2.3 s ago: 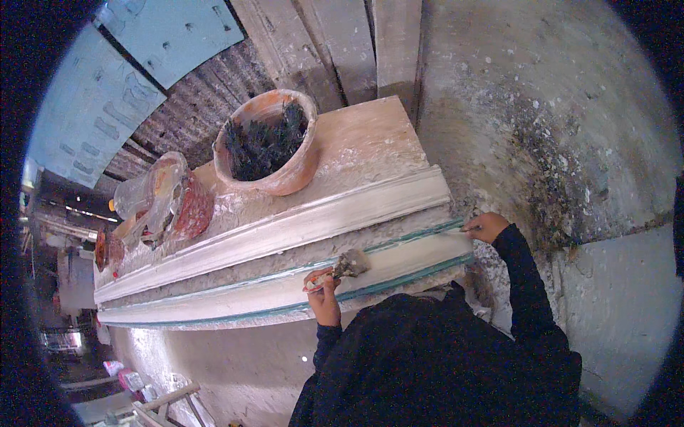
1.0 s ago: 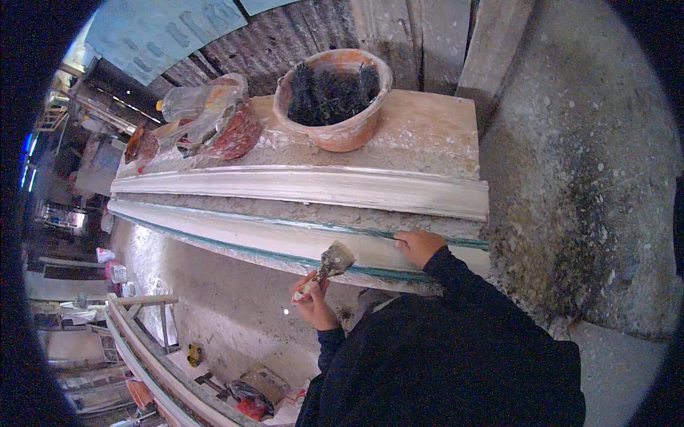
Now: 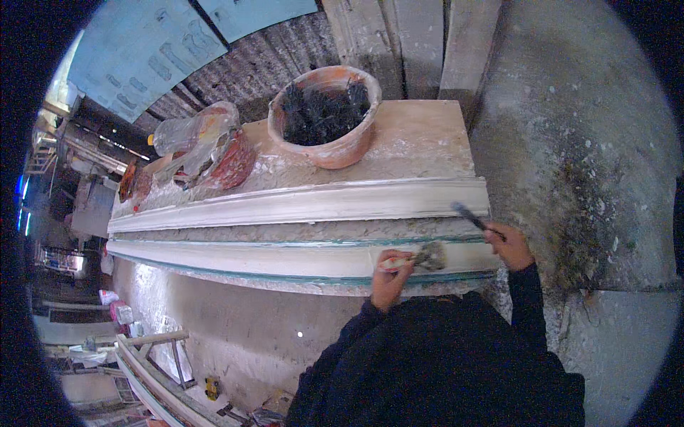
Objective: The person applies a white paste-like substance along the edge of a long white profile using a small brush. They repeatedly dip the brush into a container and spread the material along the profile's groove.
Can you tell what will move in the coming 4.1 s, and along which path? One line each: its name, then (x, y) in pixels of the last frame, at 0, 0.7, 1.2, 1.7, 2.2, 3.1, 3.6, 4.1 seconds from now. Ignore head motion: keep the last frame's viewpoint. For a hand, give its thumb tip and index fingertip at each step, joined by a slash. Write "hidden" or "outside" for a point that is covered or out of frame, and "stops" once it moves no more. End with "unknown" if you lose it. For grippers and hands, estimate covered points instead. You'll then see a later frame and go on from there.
plaster-caked paintbrush: (416, 259) (338, 248) (480, 235) (454, 239) (448, 240) (368, 256) (326, 255) (267, 280)
dark metal scraper blade: (476, 221) (509, 244) (501, 230) (523, 222) (515, 228) (482, 230) (453, 241) (389, 243)
left hand: (410, 263)/(404, 255) (342, 253)/(340, 247) (470, 232)/(465, 226) (442, 232)/(437, 228) (436, 233)/(430, 232) (353, 253)/(345, 252) (308, 256)/(299, 257) (250, 288)/(247, 289)
right hand: (484, 237)/(481, 227) (514, 255)/(513, 247) (508, 242)/(508, 235) (527, 235)/(527, 227) (519, 240)/(517, 229) (487, 238)/(484, 229) (464, 247)/(462, 242) (398, 248)/(401, 243)

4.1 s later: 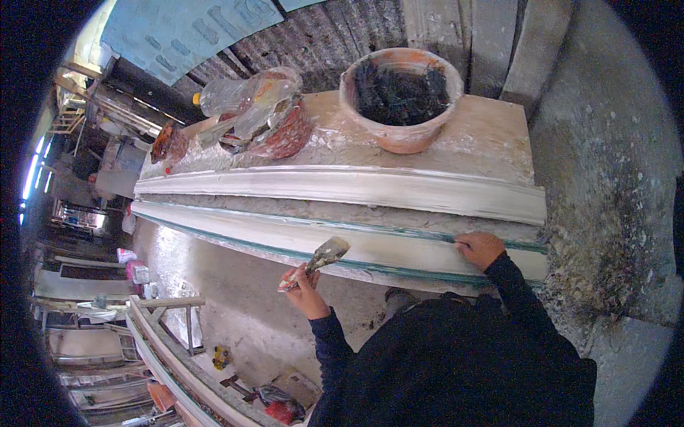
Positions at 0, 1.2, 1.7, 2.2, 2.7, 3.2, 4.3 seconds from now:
plaster-caked paintbrush: (316, 263) (317, 247) (318, 261) (324, 267) stops
dark metal scraper blade: (447, 239) (434, 237) (420, 235) (348, 224) (449, 237) (423, 234) (396, 232)
left hand: (298, 270)/(292, 269) (298, 247)/(297, 243) (302, 264)/(298, 261) (309, 270)/(303, 267) (312, 268)/(307, 266) (313, 265)/(307, 263) (320, 269)/(312, 266)
right hand: (457, 246)/(458, 240) (451, 249)/(453, 242) (429, 243)/(433, 237) (364, 233)/(370, 231) (456, 243)/(461, 242) (434, 241)/(440, 241) (407, 240)/(413, 238)

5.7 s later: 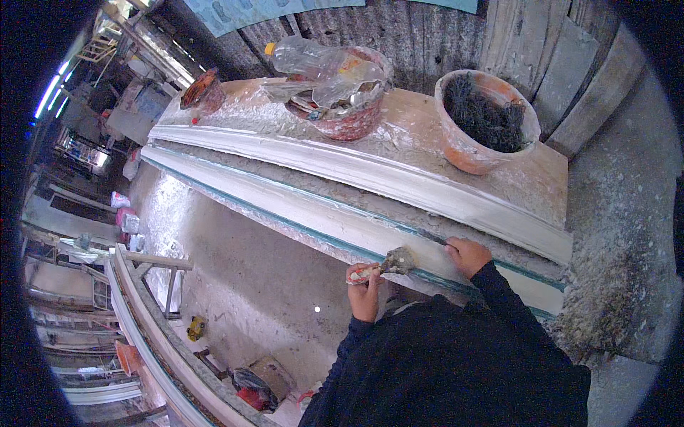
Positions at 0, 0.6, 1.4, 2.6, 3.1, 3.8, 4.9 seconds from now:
plaster-caked paintbrush: (383, 267) (382, 266) (380, 268) (398, 267) (404, 262) (402, 238) (433, 244)
dark metal scraper blade: (434, 238) (412, 236) (418, 241) (409, 233) (392, 223) (497, 241) (486, 248)
left hand: (375, 271)/(365, 266) (373, 268)/(363, 264) (371, 268)/(361, 264) (393, 269)/(383, 263) (398, 265)/(387, 259) (392, 232)/(387, 228) (423, 234)/(416, 229)
right hand: (445, 249)/(447, 244) (429, 245)/(418, 236) (433, 248)/(421, 240) (423, 241)/(417, 235) (404, 235)/(404, 232) (501, 257)/(499, 245) (497, 265)/(495, 254)

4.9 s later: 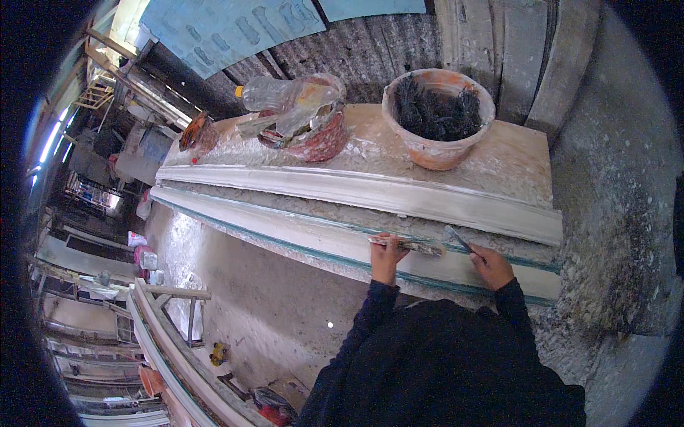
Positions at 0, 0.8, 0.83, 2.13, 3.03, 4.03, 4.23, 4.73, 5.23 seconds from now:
plaster-caked paintbrush: (407, 244) (277, 249) (277, 248) (286, 244) (289, 243) (285, 239) (285, 238) (286, 238) (255, 242)
dark metal scraper blade: (461, 240) (414, 242) (409, 241) (364, 227) (334, 222) (362, 238) (353, 238) (341, 231) (332, 228)
left hand: (394, 236)/(390, 233) (264, 253)/(261, 255) (263, 253)/(260, 255) (278, 250)/(272, 251) (286, 248)/(279, 249) (280, 243)/(274, 241) (279, 243)/(273, 240) (279, 243)/(274, 240) (246, 248)/(243, 248)
right hand: (474, 256)/(473, 246) (425, 249)/(431, 248) (419, 248)/(425, 247) (370, 233)/(377, 230) (346, 229)/(353, 226) (377, 247)/(369, 236) (366, 247)/(361, 237) (355, 240)/(348, 232) (341, 234)/(336, 227)

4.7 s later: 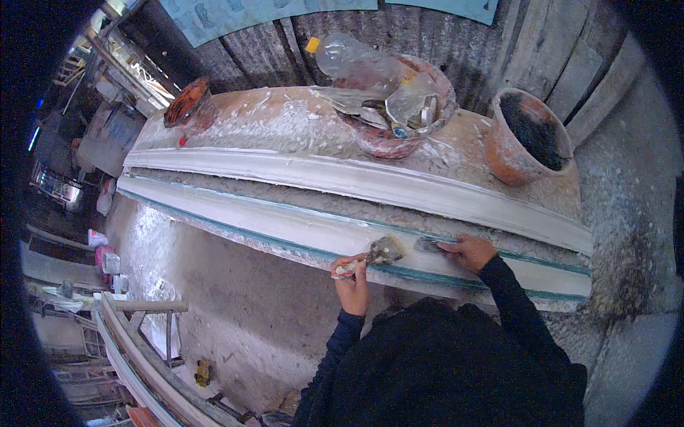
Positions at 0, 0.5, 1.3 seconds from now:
plaster-caked paintbrush: (371, 256) (326, 264) (316, 264)
left hand: (361, 263)/(350, 259) (315, 274)/(304, 272) (307, 270)/(297, 270)
right hand: (453, 256)/(442, 247) (435, 249)/(424, 240) (442, 251)/(433, 242)

